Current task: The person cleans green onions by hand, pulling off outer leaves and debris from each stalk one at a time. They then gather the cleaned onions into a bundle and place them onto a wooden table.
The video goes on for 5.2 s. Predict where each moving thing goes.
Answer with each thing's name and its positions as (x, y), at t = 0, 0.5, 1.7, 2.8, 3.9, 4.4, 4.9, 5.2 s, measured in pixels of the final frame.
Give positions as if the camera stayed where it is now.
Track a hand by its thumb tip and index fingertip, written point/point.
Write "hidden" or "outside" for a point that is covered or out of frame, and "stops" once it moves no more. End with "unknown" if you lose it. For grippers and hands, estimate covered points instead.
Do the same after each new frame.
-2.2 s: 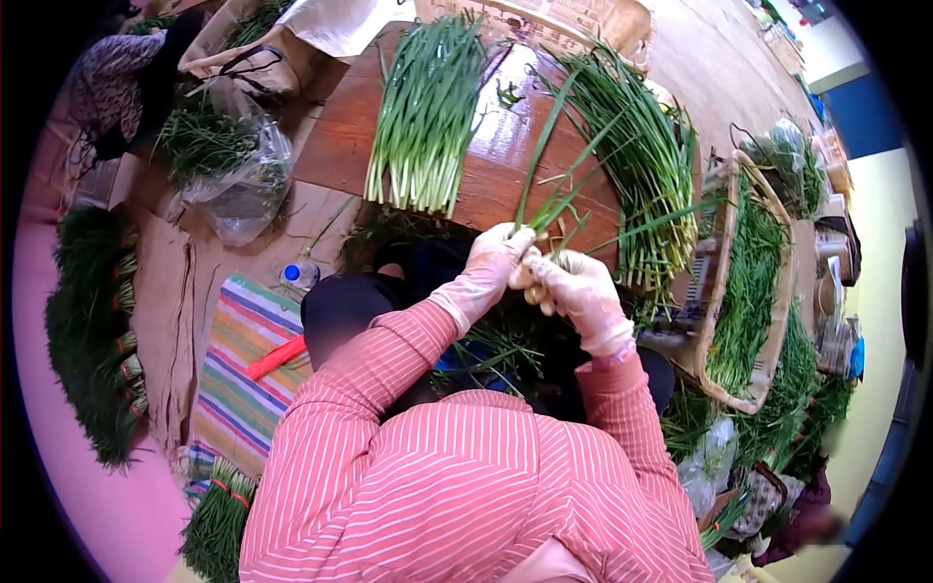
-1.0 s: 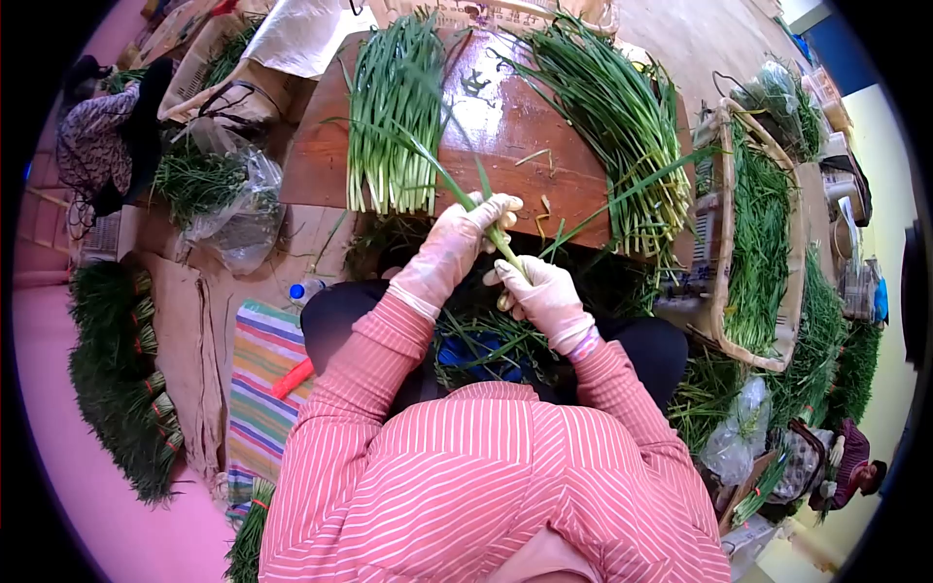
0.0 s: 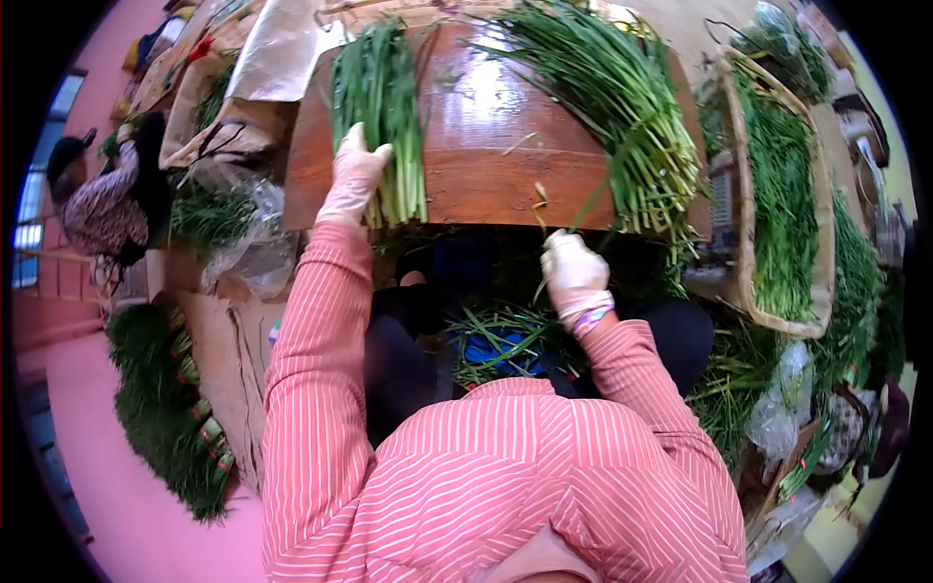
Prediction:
large bunch of green onions: hidden hidden (546, 109) (435, 134) (527, 59) (626, 69) (753, 190) (712, 140)
pile of untrimmed green onions: (620, 109) (630, 107) (640, 113) (629, 94) (665, 122) stops
left hand: (388, 145)/(360, 123) (409, 145)/(384, 118) (538, 140)/(570, 152) (456, 239)/(469, 220) (569, 133)/(543, 31) (668, 161)/(608, 57) (760, 123)/(753, 48) (722, 14)/outside
right hand: (548, 253)/(550, 241) (674, 159)/(722, 132) (616, 179)/(637, 157) (592, 173)/(618, 111) (529, 110)/(516, 59) (566, 22)/outside unknown

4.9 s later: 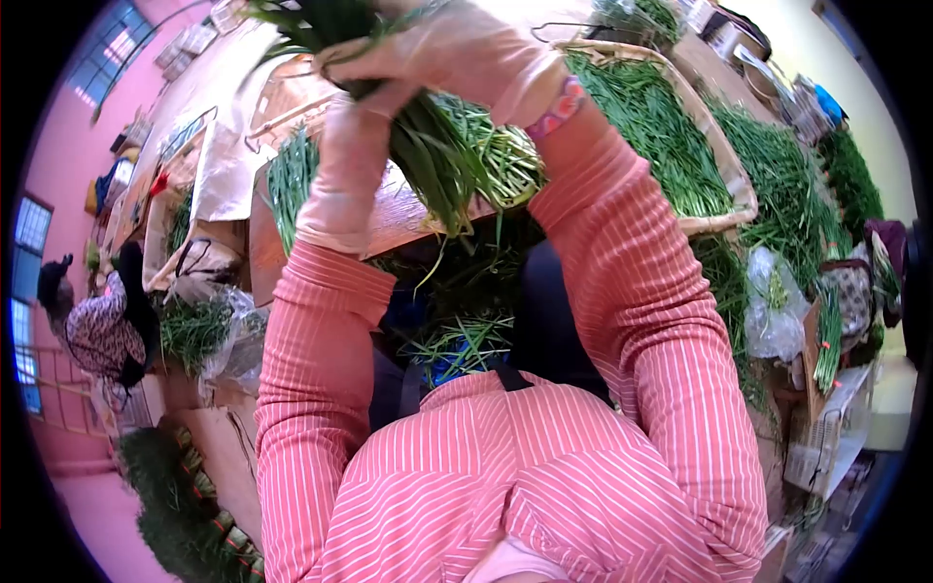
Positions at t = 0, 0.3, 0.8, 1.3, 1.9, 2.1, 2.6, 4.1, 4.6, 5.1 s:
large bunch of green onions: (391, 95) (422, 95) (505, 159) (453, 158) (424, 160) (425, 161) (418, 152) (391, 140) (439, 41) (305, 173)
left hand: (408, 70)/(404, 42) (366, 48)/(376, 33) (464, 113)/(479, 106) (358, 129)/(369, 120) (327, 136)/(338, 124) (333, 137)/(345, 124) (333, 133)/(344, 119) (332, 94)/(348, 86) (461, 55)/(438, 38) (356, 225)/(357, 186)
right hand: (324, 78)/(328, 42) (618, 137)/(610, 117) (580, 198)/(585, 192) (661, 262)/(685, 258) (633, 237)/(643, 238) (588, 209)/(593, 185) (591, 224)/(624, 196) (578, 219)/(613, 178) (447, 132)/(452, 105) (346, 257)/(331, 254)

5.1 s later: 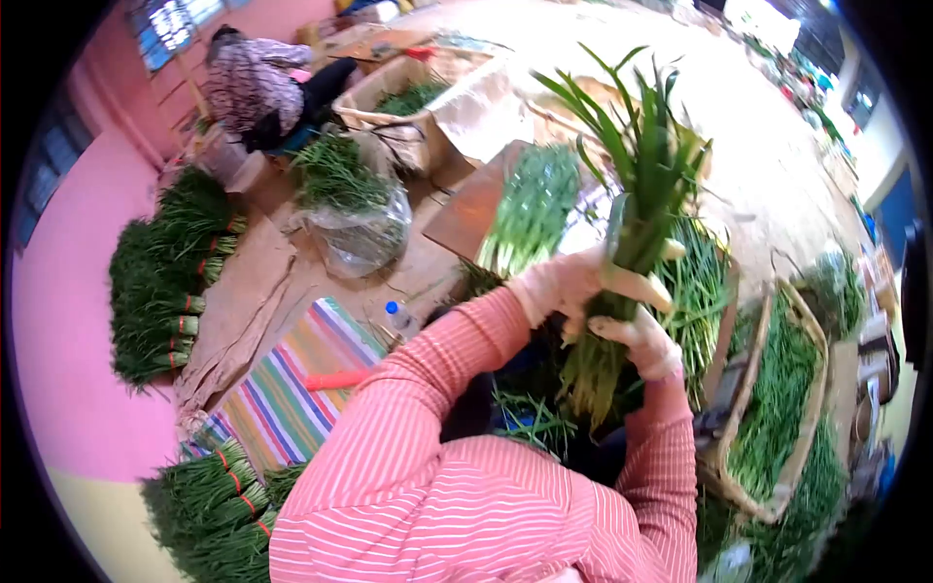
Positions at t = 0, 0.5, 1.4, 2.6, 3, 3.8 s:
large bunch of green onions: (634, 240) (529, 239) (541, 241) (526, 243) (537, 247) (552, 266)
left hand: (629, 316)/(660, 298) (522, 198)/(532, 189) (547, 205)/(559, 202) (513, 196)/(521, 195) (517, 196)/(529, 193) (554, 209)/(566, 202)
right hand: (598, 325)/(581, 304) (642, 343)/(637, 335) (622, 332)/(624, 323) (609, 364)/(611, 356) (608, 331)/(608, 329) (663, 364)/(667, 362)

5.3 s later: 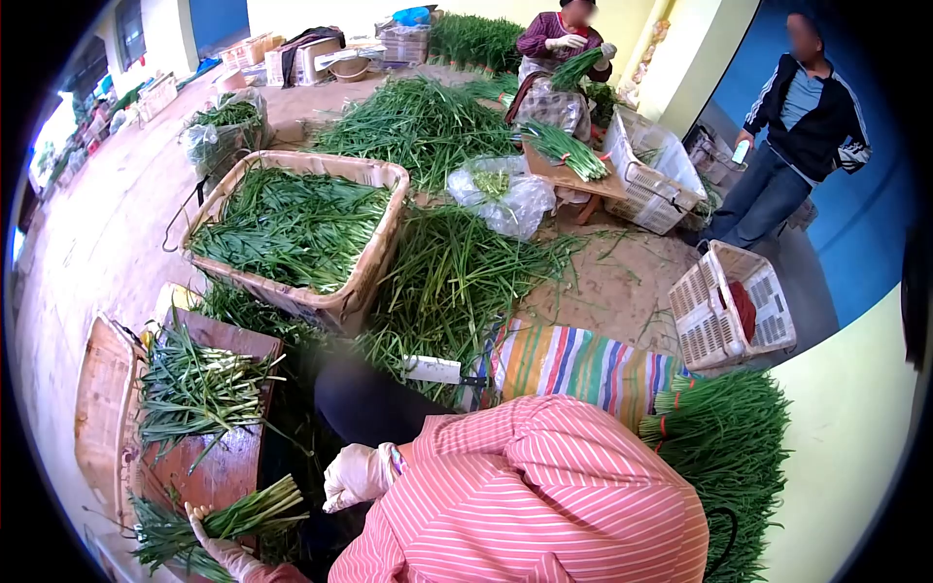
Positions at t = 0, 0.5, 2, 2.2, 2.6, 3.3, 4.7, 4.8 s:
large bunch of green onions: (226, 525) (224, 521) (219, 522) (219, 522) (220, 521) (206, 550) (163, 520) (163, 520)
left hand: (190, 513)/(186, 501) (191, 512)/(186, 499) (192, 510)/(189, 498) (193, 510)/(190, 498) (191, 512)/(188, 499) (192, 540)/(186, 525) (223, 534)/(233, 530) (225, 531)/(236, 527)
right hand: (333, 508)/(340, 501) (334, 506)/(337, 501) (340, 505)/(345, 502) (334, 498)/(330, 495) (431, 115)/(461, 102) (237, 416)/(226, 404) (259, 500)/(261, 487) (255, 500)/(256, 489)

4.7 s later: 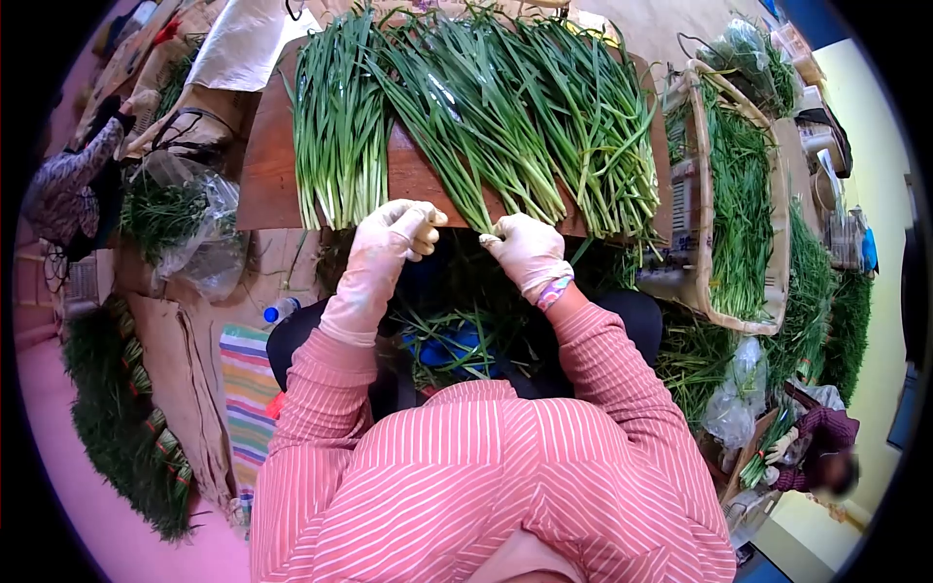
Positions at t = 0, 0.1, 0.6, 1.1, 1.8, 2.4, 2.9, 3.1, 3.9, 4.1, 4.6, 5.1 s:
small bunch of green onions: hidden hidden (352, 204) (415, 217) (390, 209) (411, 203) (417, 199) (422, 208) (393, 182) (394, 182) (413, 191) (432, 195)
left hand: (425, 205)/(436, 219) (433, 209)/(443, 222) (386, 199)/(414, 187) (452, 243)/(476, 244) (427, 226)/(446, 225) (444, 227)/(461, 230) (448, 229)/(473, 233) (450, 230)/(478, 236) (443, 214)/(461, 203) (444, 215)/(463, 209) (452, 227)/(464, 226) (463, 235)/(482, 230)
right hand: (482, 241)/(501, 239) (485, 239)/(499, 236) (490, 257)/(511, 252) (459, 289)/(461, 299) (518, 244)/(539, 249) (477, 278)/(499, 297) (475, 282)/(486, 291) (468, 292)/(481, 292) (525, 220)/(538, 215) (518, 223)/(531, 225) (512, 224)/(534, 231) (470, 299)/(485, 300)

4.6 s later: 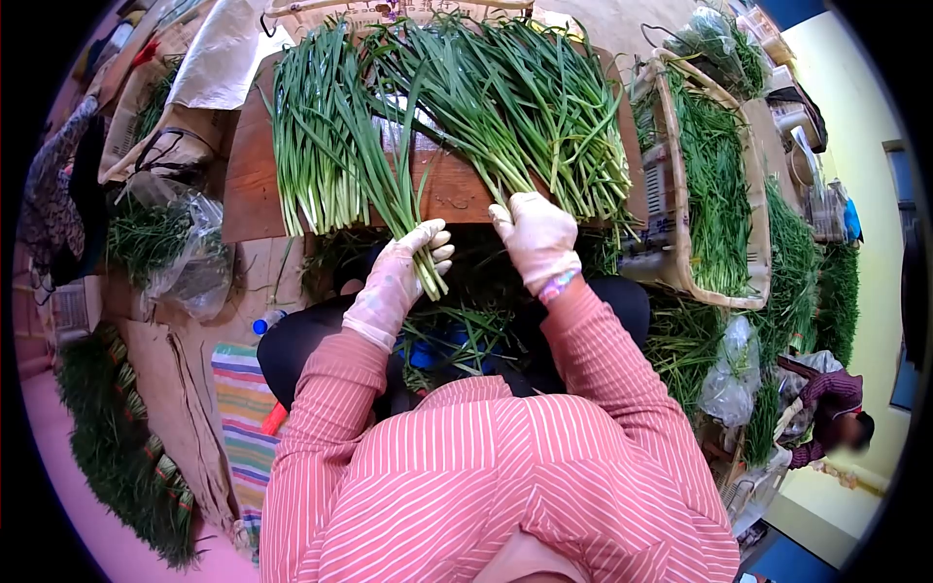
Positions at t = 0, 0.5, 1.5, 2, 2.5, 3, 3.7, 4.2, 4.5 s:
small bunch of green onions: (391, 189) (409, 192) (397, 188) (458, 214) (473, 224) (477, 239) (680, 230) (687, 244) (677, 230)
thin single green onion stem: hidden hidden hidden (508, 175) (588, 190) (784, 316) (652, 478) (641, 485) (632, 487)
left hand: (430, 221)/(442, 220) (442, 227)/(459, 223) (419, 246)/(451, 231) (478, 313)/(497, 298) (485, 298)/(503, 299) (496, 265)/(516, 248) (688, 240)/(688, 215) (697, 258)/(694, 235) (682, 238)/(666, 252)
right hand: (488, 214)/(510, 220) (452, 289)/(467, 290) (513, 192)/(515, 175) (490, 205)/(500, 193) (538, 232)/(534, 238) (746, 328)/(737, 320) (651, 476)/(648, 470) (636, 483)/(637, 475) (628, 484)/(629, 476)

